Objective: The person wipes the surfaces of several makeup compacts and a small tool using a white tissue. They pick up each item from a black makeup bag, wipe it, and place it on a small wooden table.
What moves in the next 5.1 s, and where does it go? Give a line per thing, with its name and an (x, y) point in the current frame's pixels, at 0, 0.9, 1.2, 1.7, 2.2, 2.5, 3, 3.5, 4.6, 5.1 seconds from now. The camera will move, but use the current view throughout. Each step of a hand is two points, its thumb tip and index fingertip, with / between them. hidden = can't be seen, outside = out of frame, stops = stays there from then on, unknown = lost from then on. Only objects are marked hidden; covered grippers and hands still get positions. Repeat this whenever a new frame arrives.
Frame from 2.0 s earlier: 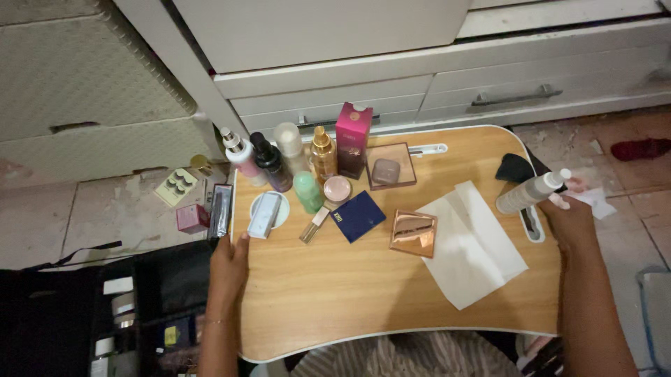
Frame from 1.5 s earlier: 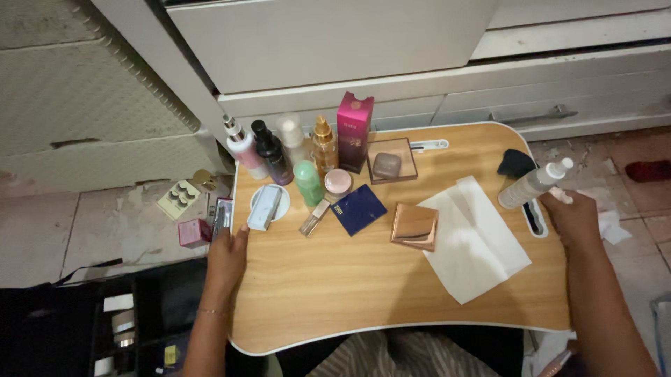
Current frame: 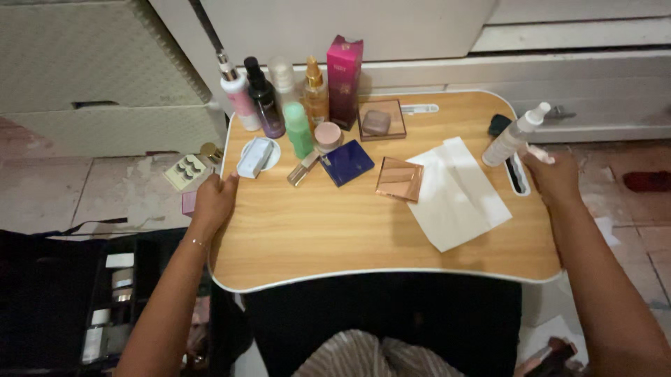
wooden lap table: (380, 186) (388, 186) (395, 186) (390, 188) (396, 192) (401, 191) (400, 189) (392, 187) (398, 164) (398, 164)
rose gold square compact: (399, 179) (399, 179) (399, 179) (399, 179) (399, 179) (399, 179) (399, 179) (399, 179) (403, 171) (385, 179)
crumpled stained white tissue: (541, 155) (544, 163) (548, 157) (553, 160) (554, 160) (549, 165) (545, 162) (540, 159) (567, 174) (508, 179)
left hand: (234, 173)/(224, 190) (248, 174)/(236, 185) (249, 173)/(238, 183) (246, 174)/(230, 179) (259, 191)/(229, 191) (262, 206)/(228, 197) (267, 200)/(235, 196) (263, 201)/(236, 197) (424, 175)/(408, 149) (349, 160)/(399, 155)
right hand: (523, 154)/(530, 162) (526, 162)/(533, 174) (530, 159)/(536, 169) (535, 158)/(537, 166) (537, 156)/(536, 164) (533, 161)/(535, 166) (532, 160)/(534, 155) (528, 155)/(530, 149) (559, 175)/(572, 163) (392, 195)/(383, 181)

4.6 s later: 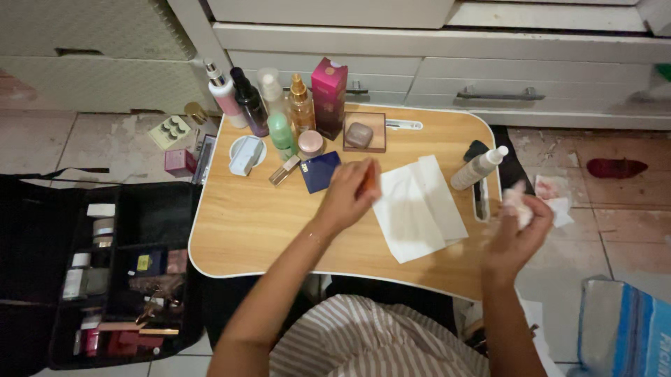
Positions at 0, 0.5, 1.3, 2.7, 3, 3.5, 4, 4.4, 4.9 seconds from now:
rose gold square compact: (370, 180) (350, 190) (329, 195) (341, 190) (340, 191) (345, 191) (342, 194) (338, 185) (352, 182)
crumpled stained white tissue: (518, 207) (462, 210) (358, 216) (352, 232) (366, 223) (356, 233) (367, 223) (411, 221) (411, 221)
left hand: (386, 191)/(376, 160) (313, 171)/(364, 169) (281, 187)/(331, 165) (301, 183)/(344, 168) (302, 183)/(348, 170) (305, 187)/(348, 174) (303, 185)/(348, 172) (295, 169)/(356, 158) (309, 163)/(365, 149)
right hand: (511, 207)/(525, 197) (350, 215)/(340, 203) (349, 213)/(347, 204) (341, 223)/(339, 215) (353, 215)/(353, 204) (345, 228)/(346, 217) (357, 218)/(361, 207) (416, 197)/(443, 183) (466, 154)/(484, 132)

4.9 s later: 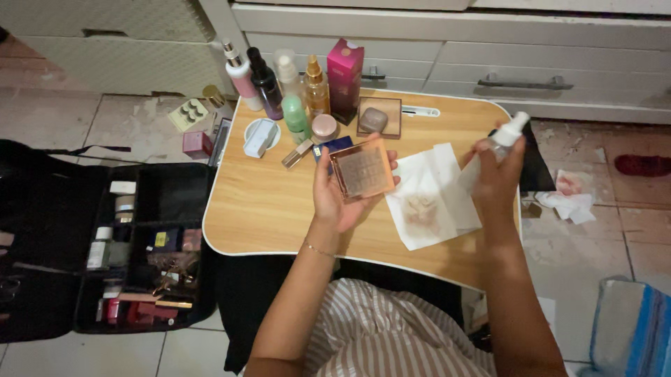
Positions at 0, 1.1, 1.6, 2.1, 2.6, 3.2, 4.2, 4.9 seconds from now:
crumpled stained white tissue: (421, 212) (421, 212) (421, 212) (421, 212) (416, 201) (375, 174) (402, 179) (400, 189)
clear spray bottle with white nozzle: (495, 150) (402, 189) (453, 168) (495, 148) stops
left hand: (320, 148)/(376, 137) (326, 148)/(369, 126) (330, 142)/(378, 126) (323, 142)/(371, 129) (328, 144)/(374, 130) (329, 154)/(363, 145) (331, 157)/(371, 147) (329, 156)/(377, 149)
right hand: (479, 145)/(499, 124) (392, 194)/(400, 162) (437, 165)/(464, 137) (484, 151)/(539, 134) (404, 207)/(404, 190) (361, 207)/(361, 190) (392, 185)/(397, 178) (391, 192)/(396, 185)

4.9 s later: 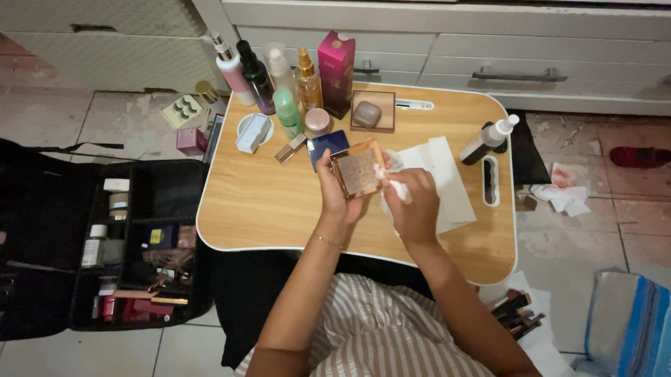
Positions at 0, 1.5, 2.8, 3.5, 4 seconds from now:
rose gold square compact: (360, 170) (366, 170) (361, 153) (408, 108) (389, 108)
crumpled stained white tissue: (395, 181) (377, 205) hidden (416, 193) (416, 193)
small taupe rounded compact: (366, 114) (366, 114) (366, 114) (368, 106) (379, 102)
left hand: (324, 149)/(372, 140) (333, 153)/(381, 144) (336, 137)/(365, 128) (378, 119)/(377, 101) (386, 114)/(379, 92)
right hand: (387, 184)/(392, 176) (366, 204)/(368, 193) (379, 178)/(379, 155) (425, 109)/(422, 114) (395, 108)/(393, 104)

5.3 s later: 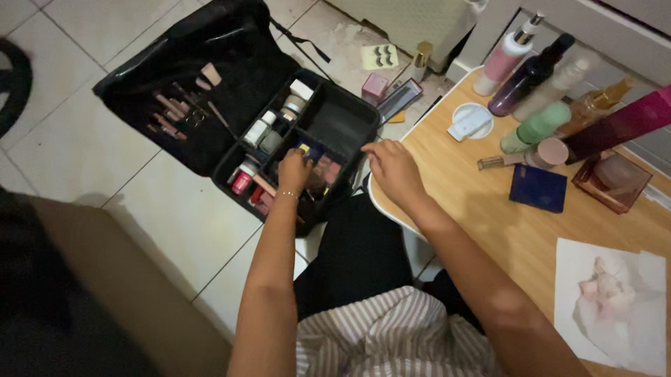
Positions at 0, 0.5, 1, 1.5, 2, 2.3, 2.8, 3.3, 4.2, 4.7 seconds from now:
crumpled stained white tissue: (608, 296) (608, 296) (608, 296) (608, 296) (608, 296) (608, 296) (608, 296) (599, 305) (585, 253) (581, 262)
navy blue square compact: (308, 150) (310, 151) (314, 154) (305, 147) (437, 155) (557, 213) (577, 241) (590, 259) (555, 264) (571, 264)
left hand: (310, 161)/(304, 154) (316, 168)/(297, 144) (322, 163)/(298, 144) (319, 159)/(289, 148) (413, 138)/(452, 143) (538, 173)/(594, 195) (587, 221)/(617, 231) (599, 245)/(632, 241) (563, 227)/(591, 250) (571, 225)/(606, 251)
right hand: (370, 156)/(365, 150) (371, 154)/(368, 149) (373, 160)/(372, 151) (382, 164)/(379, 157) (481, 207)/(515, 157) (542, 263)/(615, 215) (559, 292)/(613, 269) (610, 316)/(644, 300) (615, 294)/(632, 274) (601, 303)/(615, 284)

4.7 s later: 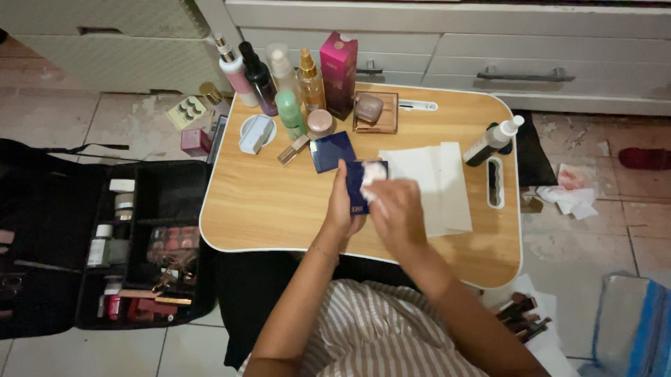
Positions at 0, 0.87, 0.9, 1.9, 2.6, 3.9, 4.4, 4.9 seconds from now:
crumpled stained white tissue: (373, 180) (383, 187) (383, 186) (357, 182) (362, 170) (379, 223) (375, 193) (345, 185)
navy blue square compact: (365, 186) (362, 180) (362, 185) (349, 169) (354, 176) (375, 180) (362, 156) (339, 148)
left hand: (340, 162)/(373, 163) (355, 156)/(362, 158) (357, 155)/(360, 157) (323, 144)/(347, 135) (334, 151)/(361, 143) (357, 149)/(373, 157) (322, 150)/(334, 162) (331, 173)/(312, 146)
right hand: (376, 205)/(368, 188) (378, 194)/(375, 181) (378, 193)/(376, 180) (360, 198)/(351, 184) (365, 194)/(358, 178) (386, 182)/(368, 198) (373, 170)/(368, 176) (355, 176)/(353, 155)

